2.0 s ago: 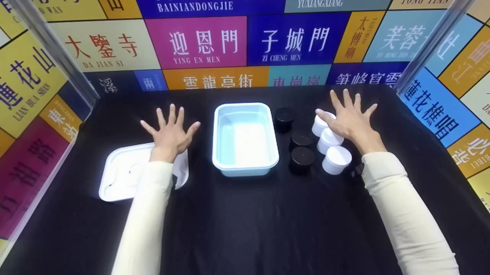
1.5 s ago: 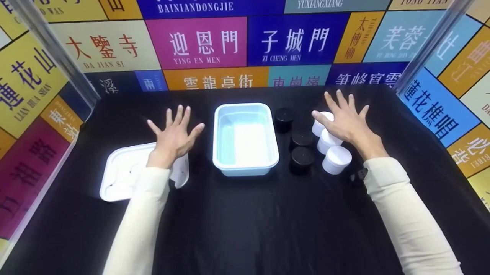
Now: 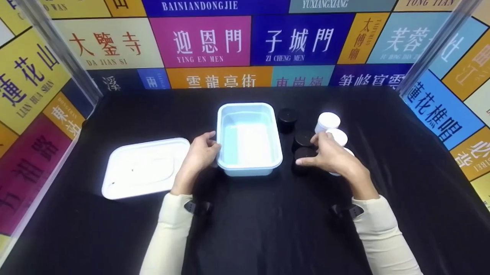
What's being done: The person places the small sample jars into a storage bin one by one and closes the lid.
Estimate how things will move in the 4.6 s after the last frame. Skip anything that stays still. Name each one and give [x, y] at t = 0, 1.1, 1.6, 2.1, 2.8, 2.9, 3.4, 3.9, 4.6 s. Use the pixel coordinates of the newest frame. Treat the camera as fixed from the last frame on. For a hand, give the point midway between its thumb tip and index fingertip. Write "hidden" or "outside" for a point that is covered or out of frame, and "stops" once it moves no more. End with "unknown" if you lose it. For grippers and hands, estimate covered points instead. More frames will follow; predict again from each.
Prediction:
black sample jar: [304, 159] [301, 148] [299, 141] [278, 125] [250, 111] [247, 112] [236, 117] [235, 126] [233, 127]
right hand: [309, 150] [305, 142] [304, 135] [285, 116] [255, 108] [252, 108] [244, 112] [239, 123] [240, 121]

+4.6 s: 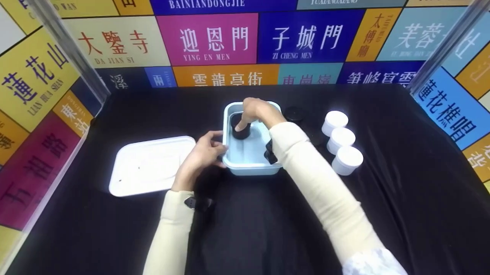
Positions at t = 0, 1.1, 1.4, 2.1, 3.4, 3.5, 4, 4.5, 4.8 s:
black sample jar: [311, 143] [311, 143] [311, 143] [311, 139] [307, 125] [305, 122] [291, 112] [273, 109] [260, 120]
right hand: [247, 120] [308, 117] [310, 126] [313, 133] [309, 118] [308, 116] [293, 105] [275, 105] [263, 115]

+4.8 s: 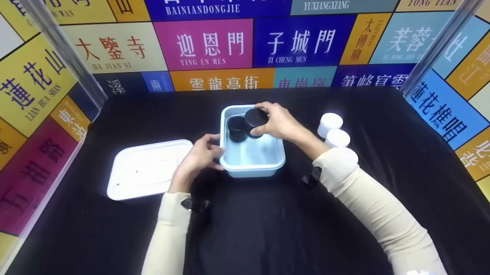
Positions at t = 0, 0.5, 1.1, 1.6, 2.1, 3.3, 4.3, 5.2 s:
black sample jar: [256, 122] [242, 140] [236, 144] stops
black sample jar: [289, 120] [289, 120] [289, 120] [289, 120] [289, 120] [289, 120] [291, 120] [295, 109]
right hand: [259, 117] [249, 137] [243, 141] [247, 136] [256, 117] [292, 104] [294, 113] [299, 101]

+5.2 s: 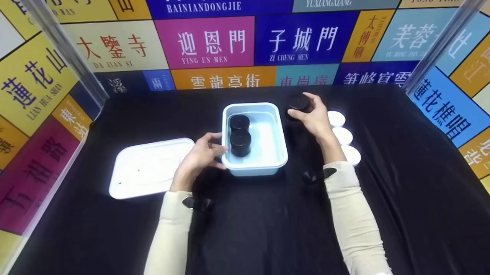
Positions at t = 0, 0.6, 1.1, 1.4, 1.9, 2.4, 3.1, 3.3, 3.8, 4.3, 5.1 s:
black sample jar: [298, 107] [286, 106] [271, 121] [261, 131] [250, 148] [244, 154] stops
right hand: [301, 99] [291, 99] [273, 116] [264, 125] [254, 145] [250, 150] [251, 151] [253, 150] [273, 136] [306, 132] [351, 141]

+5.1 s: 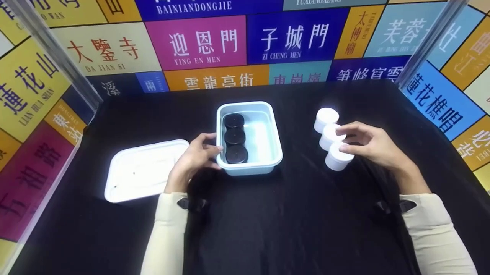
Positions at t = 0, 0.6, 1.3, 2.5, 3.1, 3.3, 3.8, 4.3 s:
white sample jar: [338, 157] [338, 157] [340, 157] [305, 140] [286, 122] [278, 120] [265, 115] [258, 111]
right hand: [344, 137] [350, 145] [346, 151] [315, 134] [292, 115] [283, 113] [270, 108] [262, 105]

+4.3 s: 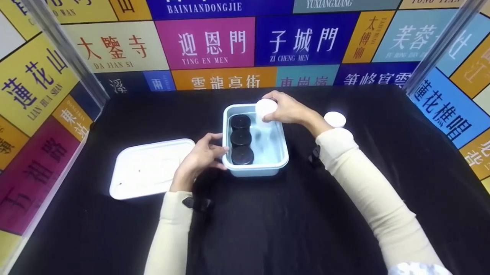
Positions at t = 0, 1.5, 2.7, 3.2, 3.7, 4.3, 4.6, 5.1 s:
white sample jar: [266, 113] [259, 126] stops
right hand: [269, 107] [263, 121] [274, 114] [302, 117] [331, 121] [346, 126] [346, 129] [345, 136]

